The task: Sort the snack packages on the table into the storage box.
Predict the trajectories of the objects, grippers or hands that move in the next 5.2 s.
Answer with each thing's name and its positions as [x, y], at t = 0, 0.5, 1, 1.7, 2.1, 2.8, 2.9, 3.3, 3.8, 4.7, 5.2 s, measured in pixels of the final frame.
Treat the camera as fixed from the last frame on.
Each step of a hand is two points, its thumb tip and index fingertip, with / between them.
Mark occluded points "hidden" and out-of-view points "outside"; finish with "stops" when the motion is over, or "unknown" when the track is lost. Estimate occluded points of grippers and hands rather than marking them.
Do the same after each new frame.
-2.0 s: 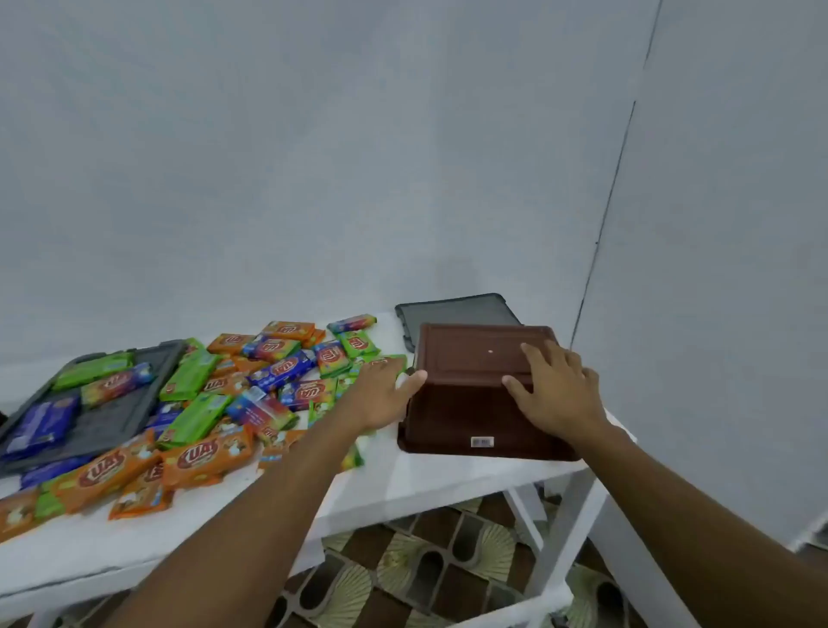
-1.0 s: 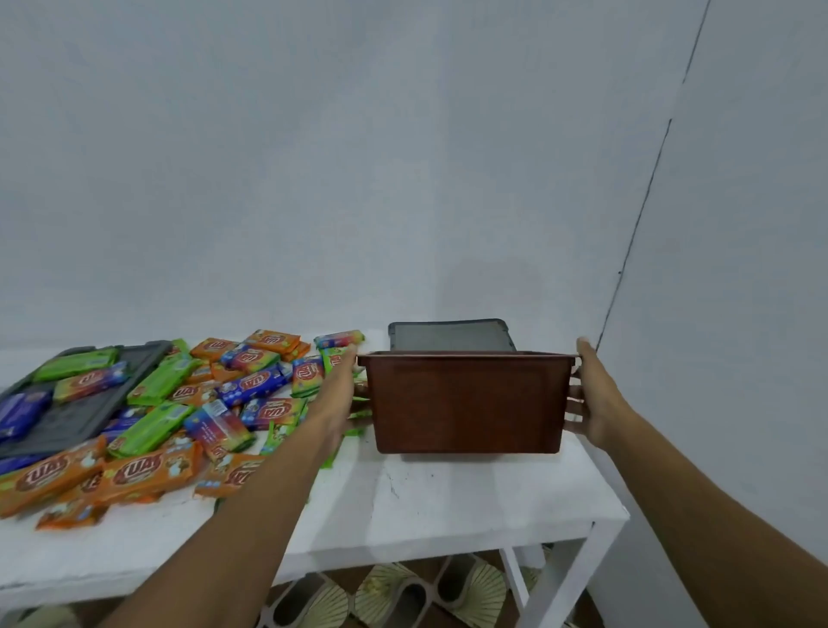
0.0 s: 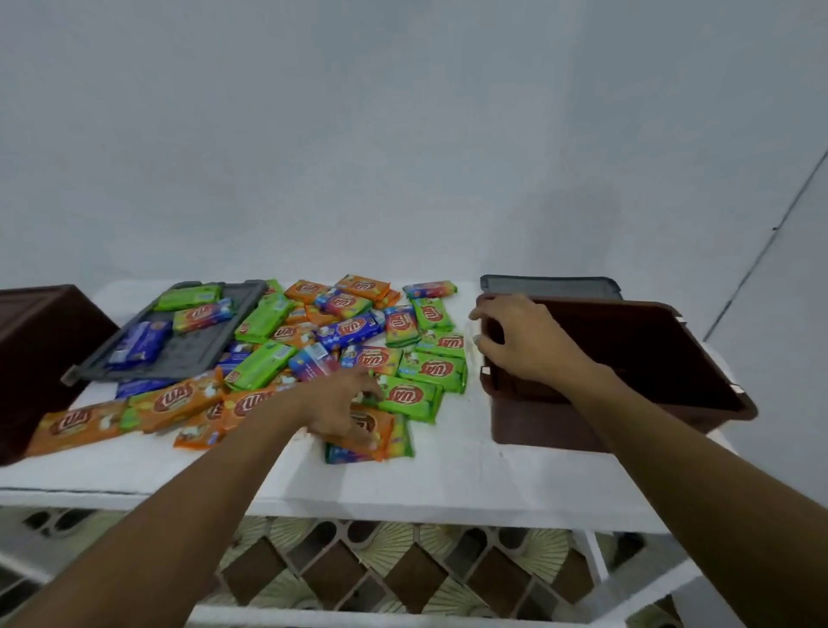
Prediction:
orange snack packet: [366, 431] [347, 399] [346, 339] [527, 323] [526, 372] stops
rainbow snack packet: [369, 449] [369, 449] [385, 369] [617, 355] [597, 375] [607, 373] [596, 373] stops
rainbow snack packet: [312, 364] [312, 364] [312, 364] [312, 364] [312, 364] [312, 364] [312, 364] [322, 373] [334, 386] [381, 296] [536, 358]
green snack packet: [405, 396] [405, 396] [405, 396] [405, 396] [405, 396] [405, 396] [405, 396] [405, 396] [394, 395] [472, 314] [624, 384]
left hand: [376, 442]/[383, 396] [342, 426]/[350, 378] [344, 342]/[341, 317] [536, 300]/[528, 291] [526, 338]/[530, 328] [526, 348]/[521, 343] [514, 325]/[514, 321] [356, 388]/[364, 354] [322, 401]/[350, 360] [393, 275]/[396, 277] [557, 349]/[562, 334]
right hand: [474, 336]/[469, 314] [397, 428]/[387, 399] [396, 394]/[379, 342] [613, 354]/[612, 346] [608, 374]/[590, 352] [593, 366]/[577, 348] [576, 353]/[563, 338] [451, 333]/[447, 325] [393, 427]/[400, 375] [450, 310]/[455, 297] [614, 375]/[600, 369]

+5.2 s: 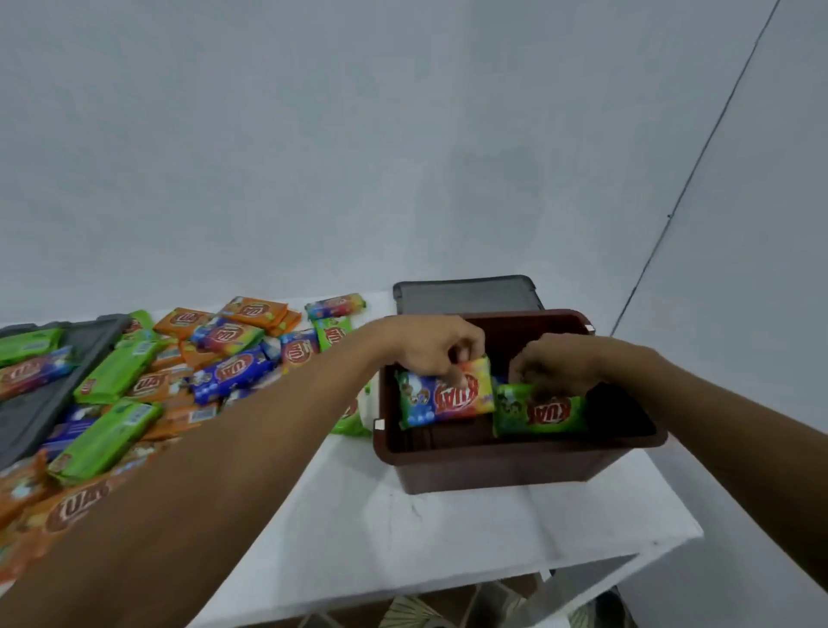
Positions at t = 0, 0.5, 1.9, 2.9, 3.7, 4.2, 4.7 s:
rainbow snack packet: [445, 394] [446, 443] stops
green snack packet: [540, 410] [532, 437] [532, 437] [532, 437] [532, 437] [532, 437] hidden
rainbow snack packet: [261, 408] [261, 408] [263, 412] [409, 323] [446, 391] stops
green snack packet: [352, 417] [352, 417] [312, 409] [483, 353] [515, 388] [519, 387] [522, 386]
left hand: [466, 383]/[471, 364] [450, 428]/[460, 418] [255, 450]/[261, 382] [403, 353]/[409, 292] [450, 393]/[436, 368] [251, 388]/[250, 349] [239, 400]/[236, 339]
right hand: [529, 401]/[515, 394] [530, 410]/[521, 410] [334, 421]/[330, 400] [493, 379]/[496, 344] [516, 370]/[494, 358] [353, 349]/[346, 341] [348, 402]/[343, 364]

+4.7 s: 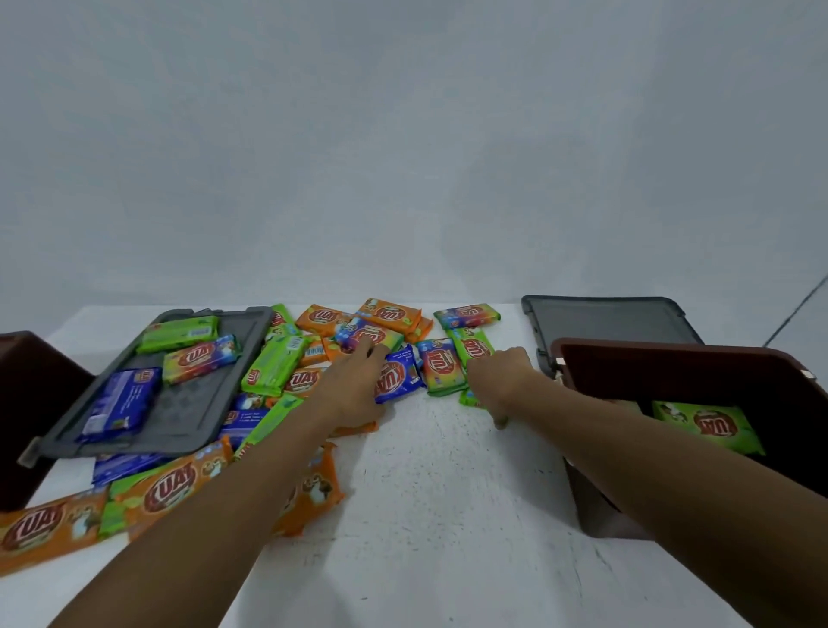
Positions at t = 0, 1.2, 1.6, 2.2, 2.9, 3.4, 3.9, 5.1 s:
blue snack packet: [396, 374] [662, 368] [642, 486] stops
green snack packet: [479, 398] [762, 460] [714, 489] [737, 497] stops
rainbow snack packet: [440, 365] [440, 365] [440, 365] [440, 365] [445, 368] [409, 354] [427, 332] [605, 417]
green snack packet: [472, 346] [472, 346] [472, 346] [472, 346] [472, 346] [468, 352] [524, 310] [707, 423]
left hand: [390, 406]/[386, 343] [670, 351]/[656, 344] [629, 477]/[625, 464] [614, 389]/[618, 383] [442, 399]/[452, 326] [409, 341]/[400, 324] [432, 318]/[435, 312] [622, 439]/[626, 386]
right hand: [500, 421]/[489, 379] [732, 439]/[722, 443] [752, 491]/[711, 483] [687, 393]/[665, 392] [499, 337]/[508, 336] [465, 374]/[477, 353] [539, 323]/[523, 304] [702, 421]/[683, 392]

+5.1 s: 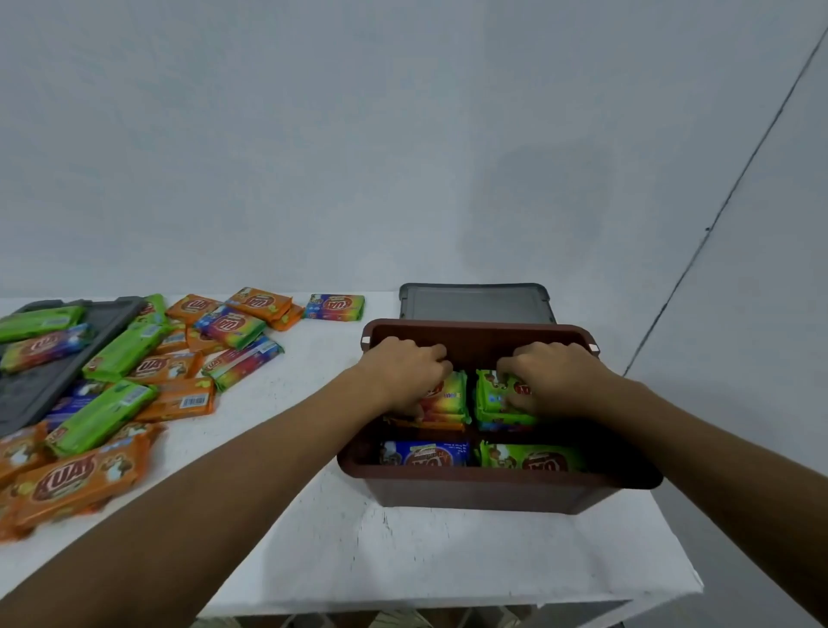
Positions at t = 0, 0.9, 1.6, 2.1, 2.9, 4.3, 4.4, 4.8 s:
rainbow snack packet: [229, 325] [244, 328] [241, 322] [298, 311] [422, 449] [417, 458] stops
rainbow snack packet: [334, 307] [334, 307] [342, 332] [417, 309] [522, 450] hidden hidden hidden
orange snack packet: [177, 399] [177, 399] [177, 399] [177, 399] [177, 399] [186, 397] [184, 392] [166, 363]
left hand: [429, 413]/[446, 363] [236, 334]/[245, 311] [244, 335]/[244, 295] [307, 287]/[316, 290] [431, 442]/[439, 437] [184, 417]/[203, 375] [187, 409]/[201, 370] [171, 325]/[191, 336]
right hand: [495, 393]/[491, 367] [329, 320]/[331, 303] [328, 342]/[327, 299] [381, 292]/[381, 294] [521, 446]/[509, 439] [267, 369]/[238, 345] [268, 373]/[243, 346] [237, 346]/[248, 345]

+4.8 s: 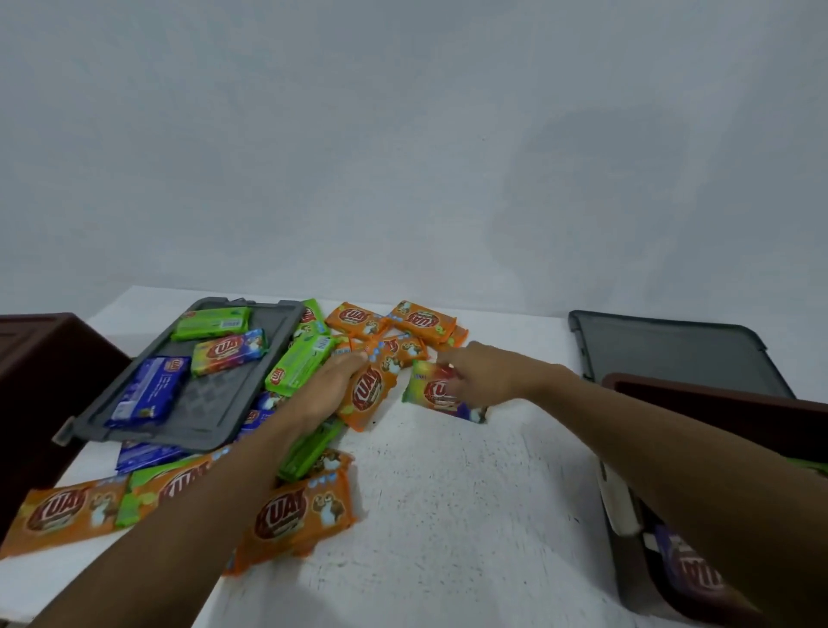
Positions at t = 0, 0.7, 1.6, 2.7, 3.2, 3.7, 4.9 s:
orange snack packet: [365, 392] [545, 363] [689, 465] hidden [660, 470] stops
rainbow snack packet: [444, 391] [661, 367] [807, 483] [791, 490] stops
orange snack packet: [292, 514] [292, 514] [292, 514] [292, 514] [297, 518] [424, 502] [824, 588]
orange snack packet: [329, 464] hidden hidden hidden [242, 521] [336, 504] [671, 556]
left hand: [368, 351]/[383, 363] [591, 388]/[559, 322] [689, 506]/[713, 434] [364, 496]/[366, 448] [253, 584]/[264, 480] [329, 568]/[323, 514] [665, 584]/[721, 553]
right hand: [437, 382]/[440, 379] [651, 419]/[655, 340] [810, 506]/[775, 439] [534, 446]/[531, 436] [315, 563]/[309, 477] [428, 556]/[427, 467] outside/[793, 555]

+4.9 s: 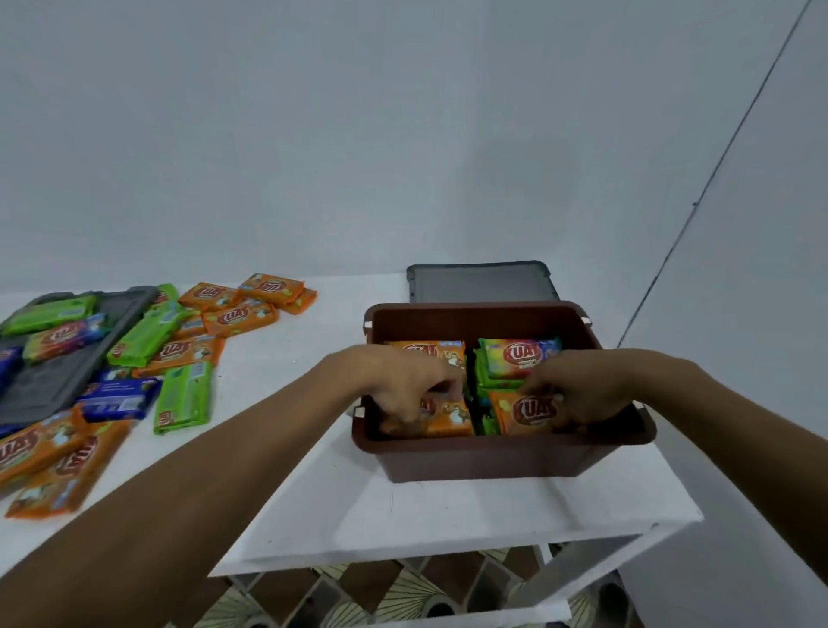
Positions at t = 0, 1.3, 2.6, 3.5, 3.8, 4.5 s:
orange snack packet: [430, 355] [449, 360] [439, 352] stops
rainbow snack packet: [520, 356] [500, 361] [527, 351] stops
orange snack packet: [528, 412] [546, 419] [546, 419] [541, 419] [549, 420] [549, 420]
left hand: [410, 426]/[453, 399] [438, 378]/[443, 342] [467, 401]/[467, 388] [456, 433]/[482, 418] [421, 352]/[433, 345] [237, 334]/[238, 301]
right hand: [545, 425]/[515, 398] [496, 368]/[466, 365] [510, 398]/[485, 392] [560, 405]/[490, 404] [490, 340]/[469, 352] [289, 300]/[270, 278]

